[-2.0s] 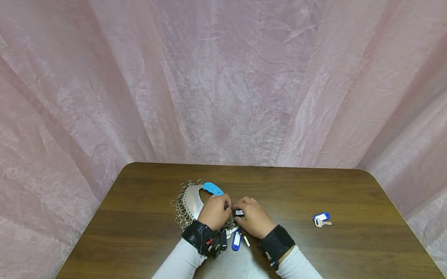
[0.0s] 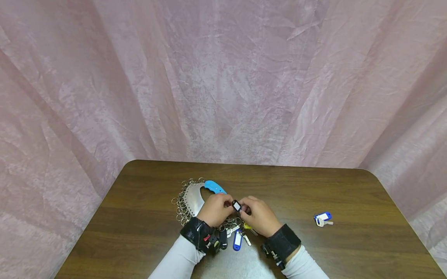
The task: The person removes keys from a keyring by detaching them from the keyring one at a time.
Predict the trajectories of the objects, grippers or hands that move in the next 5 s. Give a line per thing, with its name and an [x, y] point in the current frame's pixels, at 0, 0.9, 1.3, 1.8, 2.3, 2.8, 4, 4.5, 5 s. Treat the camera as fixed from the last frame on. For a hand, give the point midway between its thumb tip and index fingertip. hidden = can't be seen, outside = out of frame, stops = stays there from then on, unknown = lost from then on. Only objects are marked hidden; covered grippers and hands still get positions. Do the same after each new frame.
black key tag: [237, 206] [236, 213] [233, 217] stops
left hand: [232, 206] [232, 204] [232, 203] [231, 206] [228, 211] [227, 213] [226, 217] [224, 211] [226, 209]

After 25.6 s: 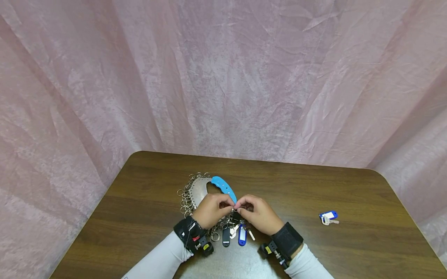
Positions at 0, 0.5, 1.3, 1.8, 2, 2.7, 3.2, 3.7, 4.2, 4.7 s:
black key tag: [236, 215] [237, 215] [241, 205] [246, 201] [250, 199] [272, 202] [293, 205] [315, 210] [328, 216] [339, 221]
right hand: [235, 208] [236, 207] [242, 198] [247, 193] [252, 192] [274, 194] [295, 197] [317, 203] [331, 208] [342, 212]

